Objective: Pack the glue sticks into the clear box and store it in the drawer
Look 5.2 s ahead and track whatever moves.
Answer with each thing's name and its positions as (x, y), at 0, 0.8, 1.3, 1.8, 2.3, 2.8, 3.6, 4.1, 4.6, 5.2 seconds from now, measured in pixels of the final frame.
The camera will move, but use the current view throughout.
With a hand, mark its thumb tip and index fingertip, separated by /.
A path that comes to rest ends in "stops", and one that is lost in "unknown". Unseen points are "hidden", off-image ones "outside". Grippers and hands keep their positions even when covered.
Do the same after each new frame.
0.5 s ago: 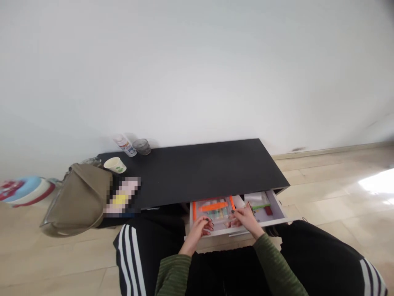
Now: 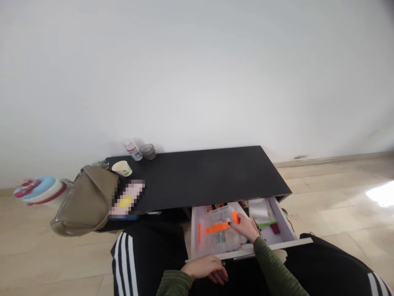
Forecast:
drawer with pale front: (241, 234) (235, 210) stops
clear box with orange latches: (218, 234) (236, 192) (223, 177) (223, 174) (220, 172) (219, 171) (219, 171) (221, 174) (222, 171) (215, 168)
clear lid with orange handle: (217, 227) (235, 183) (222, 170) (222, 167) (220, 166) (219, 164) (219, 164) (220, 163) (252, 154) (253, 167)
yellow glue stick: hidden (232, 192) (219, 180) (219, 176) (222, 173) (226, 170) (225, 170) (226, 171) (226, 173) (219, 169)
green and white glue stick: hidden (238, 191) (224, 178) (225, 174) hidden hidden hidden hidden (230, 171) (223, 167)
green and white glue stick: hidden (221, 192) (209, 180) (209, 177) (209, 175) (210, 173) (208, 173) (209, 174) (209, 175) (202, 173)
green and white glue stick: hidden (226, 191) (214, 180) (214, 176) (215, 174) (215, 172) (213, 172) (214, 173) (214, 175) (207, 172)
left hand: (226, 266)/(226, 278) (201, 201)/(204, 200) (206, 167)/(203, 170) (203, 163)/(203, 166) (202, 161)/(202, 167) (202, 160)/(201, 166) (202, 160)/(201, 159) (201, 160)/(202, 158) (201, 163)/(200, 158) (195, 162)/(193, 158)
right hand: (232, 224)/(236, 224) (255, 184)/(255, 182) (239, 166)/(239, 169) (241, 162)/(239, 168) (234, 175)/(233, 162) (231, 179)/(228, 171) (233, 178)/(231, 172) (234, 177)/(233, 172) (266, 154)/(265, 157) (266, 168)/(269, 164)

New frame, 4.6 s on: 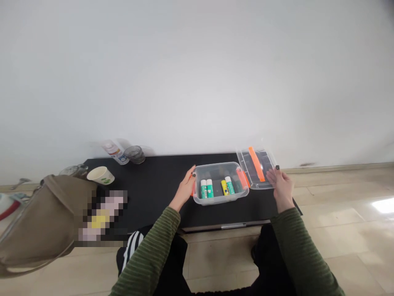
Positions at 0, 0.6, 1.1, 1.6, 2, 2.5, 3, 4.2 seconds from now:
clear box with orange latches: (220, 183) (212, 179) (210, 179) (209, 178) (209, 176) (202, 174) stops
clear lid with orange handle: (257, 165) (255, 178) stops
yellow glue stick: (225, 187) (217, 182) (212, 182) (213, 181) (210, 183) (212, 175) hidden hidden
green and white glue stick: (230, 186) (221, 179) (218, 179) (224, 184) (220, 185) (216, 167) hidden hidden
green and white glue stick: (204, 189) (196, 186) (193, 185) (189, 184) stops
green and white glue stick: (210, 189) (202, 185) (200, 187) (195, 183) stops
left hand: (194, 174)/(195, 167) (187, 173)/(186, 166) (197, 183)/(201, 176) (213, 195)/(213, 195) (214, 196)/(214, 196) (209, 191)/(209, 184) (221, 199)/(222, 194) (232, 211)/(230, 202)
right hand: (275, 167)/(272, 170) (271, 180)/(274, 175) (255, 182)/(256, 175) (210, 184)/(215, 181) (212, 191)/(213, 182) (213, 174)/(210, 163) (223, 201)/(222, 184) (233, 191)/(237, 181)

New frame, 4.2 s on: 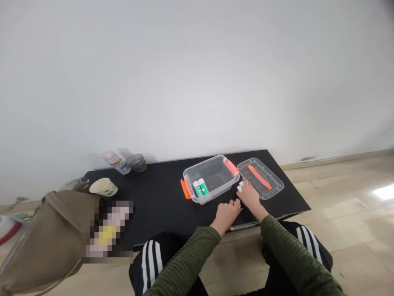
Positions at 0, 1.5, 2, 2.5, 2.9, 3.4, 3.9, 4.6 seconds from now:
green and white glue stick: (198, 189) (198, 189) (197, 185) (202, 181) (208, 177) (234, 205) (235, 207) (234, 203)
green and white glue stick: (203, 187) (203, 187) (201, 183) (207, 179) (213, 174) hidden hidden hidden
left hand: (241, 211)/(238, 203) (227, 213)/(233, 208) (209, 199)/(211, 195) (206, 194)/(209, 192) (206, 189)/(200, 177) (234, 202)/(233, 191) (233, 203)/(231, 200) (230, 197)/(229, 199)
right hand: (240, 192)/(242, 180) (218, 181)/(216, 176) (200, 188)/(204, 185) (206, 191)/(206, 189) (217, 186)/(213, 175) (234, 212)/(228, 191) (237, 217)/(229, 190) (235, 204)/(229, 190)

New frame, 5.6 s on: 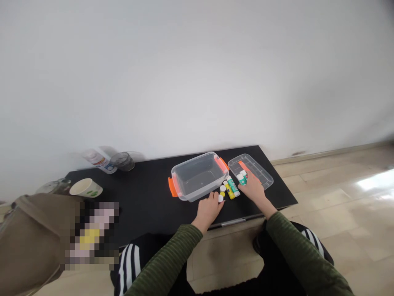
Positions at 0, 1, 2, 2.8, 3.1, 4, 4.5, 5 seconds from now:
yellow glue stick: (229, 190) (229, 190) (229, 190) (223, 193) (224, 193) (227, 191) (222, 194) (222, 194)
green and white glue stick: (241, 179) (235, 184) stops
green and white glue stick: (245, 176) (237, 179) stops
yellow cap: (223, 194) (223, 194) (223, 194) (223, 194) (220, 199) (211, 188) (208, 186) (213, 188)
white cap: (220, 198) (216, 190) stops
left hand: (223, 201)/(217, 199) (216, 199)/(215, 190) (219, 204)/(223, 198) (216, 191)/(217, 203) (221, 205)/(220, 200) (216, 189)/(212, 190) (212, 186)/(209, 187) (214, 188)/(213, 189)
right hand: (241, 185)/(245, 173) (239, 185)/(238, 178) (228, 213)/(229, 214) (226, 194)/(230, 202) (224, 196)/(227, 195) (228, 196)/(229, 196) (225, 199)/(224, 197) (226, 198)/(222, 193)

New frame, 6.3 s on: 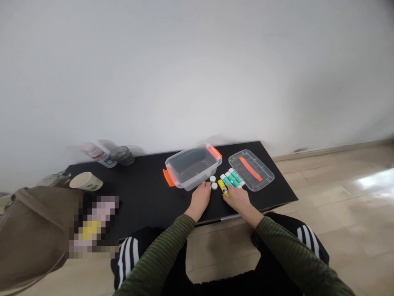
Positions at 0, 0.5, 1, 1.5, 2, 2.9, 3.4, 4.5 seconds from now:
green and white glue stick: (236, 177) (235, 175) (234, 175) (234, 176) (236, 173) (224, 187) (222, 188) (220, 199)
left hand: (209, 190)/(211, 187) (213, 193)/(213, 190) (214, 196)/(215, 191) (214, 195)/(215, 191) (211, 190)/(212, 186) (210, 181)/(209, 181) (213, 184)/(213, 183) (218, 184)/(215, 189)
right hand: (224, 195)/(229, 191) (236, 180)/(238, 179) (239, 179)/(239, 177) (237, 181)/(239, 180) (239, 179)/(240, 176) (230, 193)/(225, 185) (229, 194)/(224, 186) (228, 192)/(226, 189)

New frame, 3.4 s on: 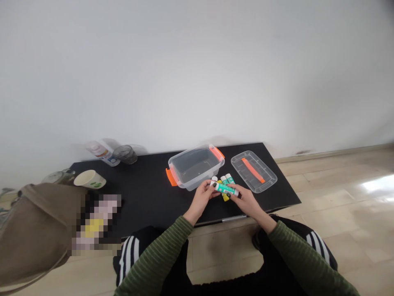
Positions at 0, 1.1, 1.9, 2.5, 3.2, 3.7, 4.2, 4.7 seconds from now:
green and white glue stick: (230, 180) (230, 180) (230, 180) (230, 180) (230, 180) (235, 182) (238, 180) (230, 189)
green and white glue stick: (225, 189) (223, 199) (224, 190) (220, 187) (223, 194) stops
white cap: hidden hidden hidden (213, 190) (216, 192) (217, 192) (213, 186) (212, 181)
left hand: (216, 184)/(216, 184) (221, 185)/(217, 189) (211, 190)/(216, 180) (215, 192)/(213, 190) (219, 195)/(217, 193) (219, 196)/(217, 193) (217, 187)/(213, 186) (214, 181)/(213, 180)
right hand: (231, 195)/(226, 187) (231, 193)/(228, 190) (224, 195)/(225, 191) (219, 194)/(220, 189) (242, 183)/(243, 180) (236, 183)/(237, 183) (238, 182)/(237, 180) (230, 190)/(226, 184)

